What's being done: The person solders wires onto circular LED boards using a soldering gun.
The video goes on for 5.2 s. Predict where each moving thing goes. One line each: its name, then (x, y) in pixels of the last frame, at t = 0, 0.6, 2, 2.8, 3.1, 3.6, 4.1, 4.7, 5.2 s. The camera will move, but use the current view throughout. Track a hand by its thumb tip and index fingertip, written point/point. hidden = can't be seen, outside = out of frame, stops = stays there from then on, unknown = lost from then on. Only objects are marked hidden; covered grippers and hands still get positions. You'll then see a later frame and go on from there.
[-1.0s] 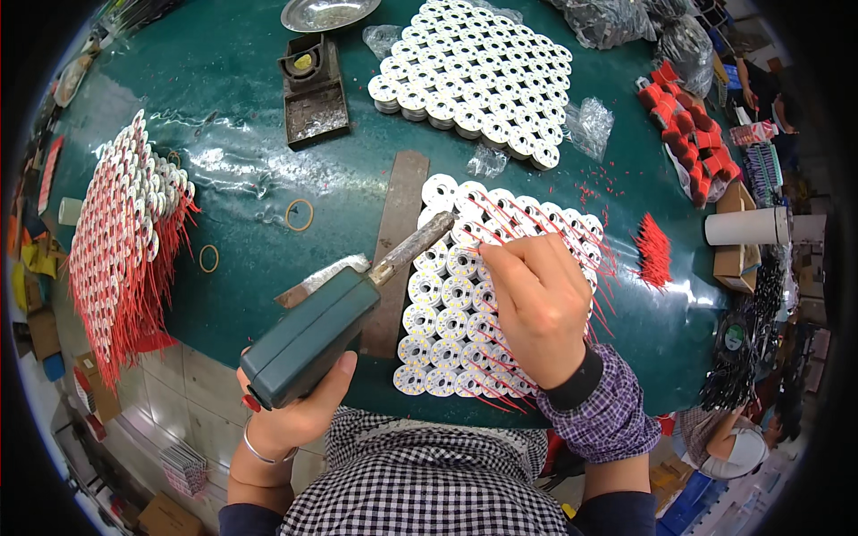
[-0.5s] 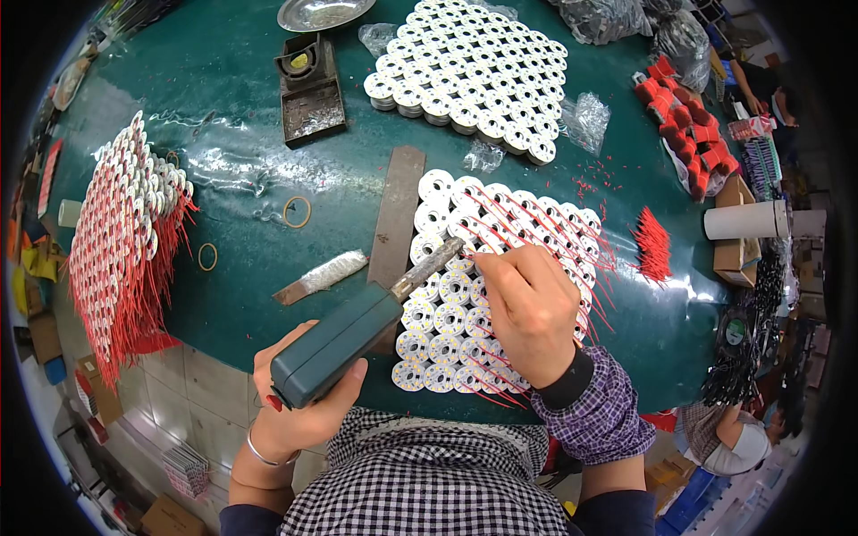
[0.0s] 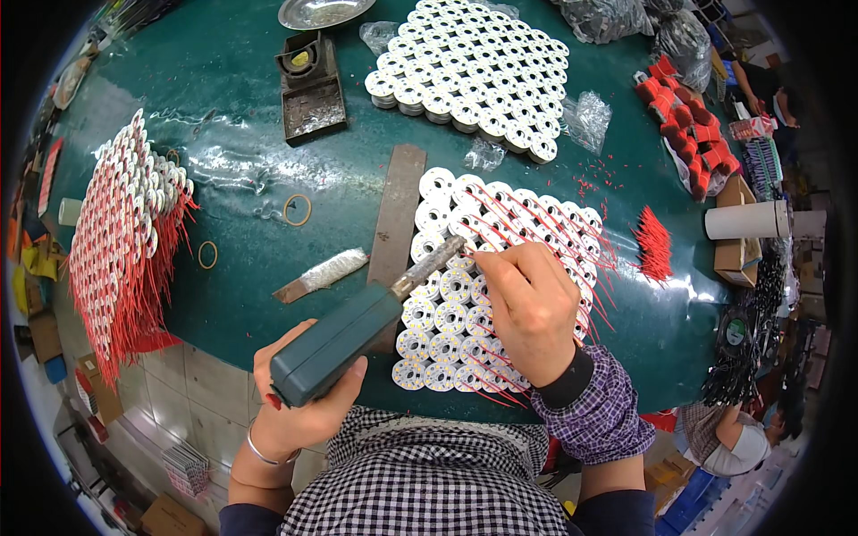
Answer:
dark green soldering gun: (349, 336) (332, 345) (321, 358) (348, 363) (310, 367) (289, 356) (255, 318) (323, 254) (229, 338)
left hand: (358, 365)/(351, 346) (349, 371)/(340, 346) (341, 382)/(333, 358) (355, 389)/(351, 373) (342, 398)/(331, 369) (330, 385)/(306, 342) (297, 350)/(270, 310) (334, 347)/(310, 347) (277, 363)/(250, 327)
right hand: (496, 277)/(489, 258) (491, 280)/(485, 266) (499, 303)/(497, 291) (484, 291)/(484, 287) (486, 292)/(485, 289) (485, 303)/(482, 297) (657, 231)/(656, 224) (636, 209)/(633, 209) (664, 228)/(658, 225)

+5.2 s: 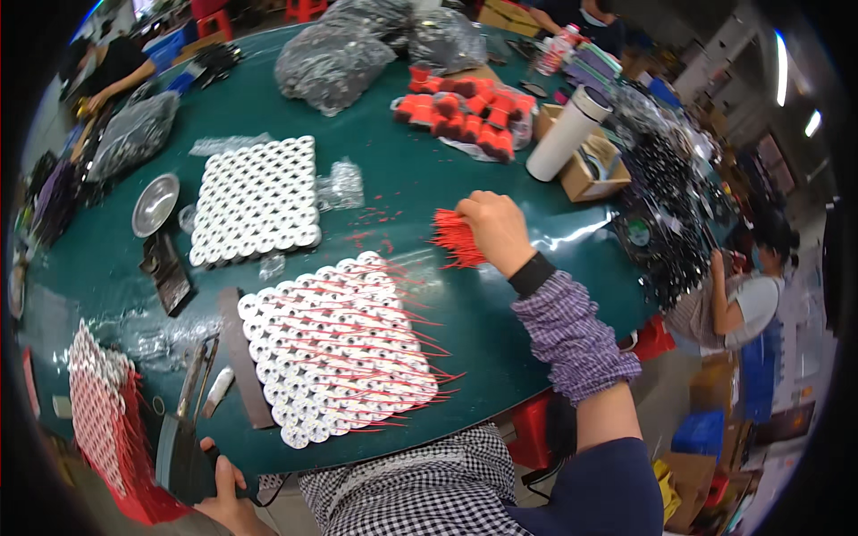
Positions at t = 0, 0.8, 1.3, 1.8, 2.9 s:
dark green soldering gun: (182, 448) (191, 443) (245, 455) (260, 455) (262, 473)
small bunch of red wires: (460, 217) (366, 265) (298, 374) (302, 372) (313, 387)
left hand: (216, 457)/(193, 438) (231, 459)/(206, 433) (271, 470)/(250, 453) (276, 468)/(264, 457) (281, 484)/(266, 469)
right hand: (469, 215)/(463, 216) (390, 265)/(374, 263) (324, 377)/(304, 365) (327, 378)/(308, 363) (338, 393)/(318, 379)

